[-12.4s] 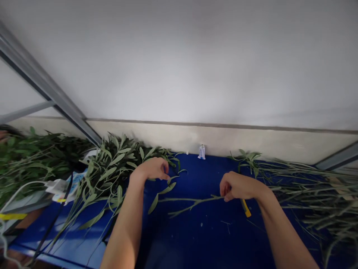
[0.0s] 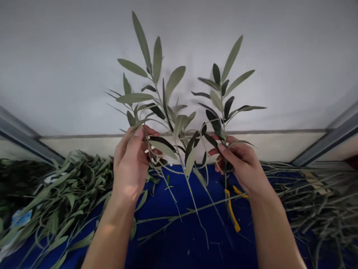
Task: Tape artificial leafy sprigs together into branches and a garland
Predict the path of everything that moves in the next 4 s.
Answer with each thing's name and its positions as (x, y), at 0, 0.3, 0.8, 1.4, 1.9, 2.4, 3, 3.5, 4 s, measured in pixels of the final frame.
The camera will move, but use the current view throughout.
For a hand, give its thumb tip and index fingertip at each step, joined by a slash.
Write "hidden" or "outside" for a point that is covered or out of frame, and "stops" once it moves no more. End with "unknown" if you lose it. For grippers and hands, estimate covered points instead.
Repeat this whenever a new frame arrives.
bunch of artificial olive leaf sprigs: (182, 127) (184, 134) (181, 128) (208, 128) (208, 136) (174, 136) (161, 145) (165, 148) (168, 144)
thin pale green stem scraps: hidden hidden hidden hidden hidden hidden (201, 166) (205, 168) (215, 171)
left hand: (142, 128)/(153, 132) (121, 134)/(127, 137) (158, 144)/(172, 142) (156, 153)/(184, 148) (172, 153)/(173, 146) (168, 151)/(172, 146) (167, 161)/(173, 156) (171, 147)/(174, 151) (173, 149)/(172, 148)
right hand: (219, 146)/(216, 160) (224, 144)/(218, 145) (193, 160)/(185, 144) (193, 156)/(196, 145) (198, 156)/(200, 148) (180, 185)/(187, 172) (186, 167)/(180, 180) (185, 158)/(190, 181) (197, 157)/(193, 177)

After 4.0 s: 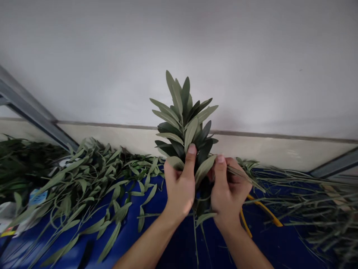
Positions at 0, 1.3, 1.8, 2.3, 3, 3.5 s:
bunch of artificial olive leaf sprigs: (189, 138) (127, 145) (125, 141) (139, 141) (217, 117) (198, 137)
bare forked green stem: (205, 211) (205, 211) (205, 211) (205, 211) (205, 211) (212, 223)
thin pale green stem scraps: (241, 173) (256, 146) (266, 165) hidden hidden hidden
left hand: (194, 145)/(191, 144) (112, 126)/(124, 132) (111, 123)/(124, 132) (130, 123)/(142, 132) (178, 153)/(183, 159) (203, 225)/(218, 224)
right hand: (220, 155)/(213, 176) (260, 140)/(252, 161) (259, 151)/(258, 157) unknown

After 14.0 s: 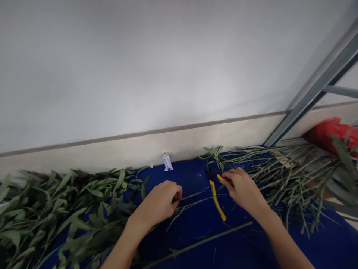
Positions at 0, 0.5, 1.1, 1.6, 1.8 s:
yellow-handled cutting pliers: (220, 187) (246, 166) (228, 188) (225, 189) (223, 195)
single artificial olive sprig: (183, 198) (177, 198) (179, 196) (177, 177) (176, 176)
left hand: (176, 201)/(179, 203) (175, 200)/(177, 202) (176, 196)/(178, 199) (175, 180)/(179, 178) (174, 179)/(180, 175)
right hand: (224, 179)/(221, 179) (232, 159)/(226, 162) (241, 196)/(209, 179) (231, 180)/(211, 170) (231, 180)/(204, 172)

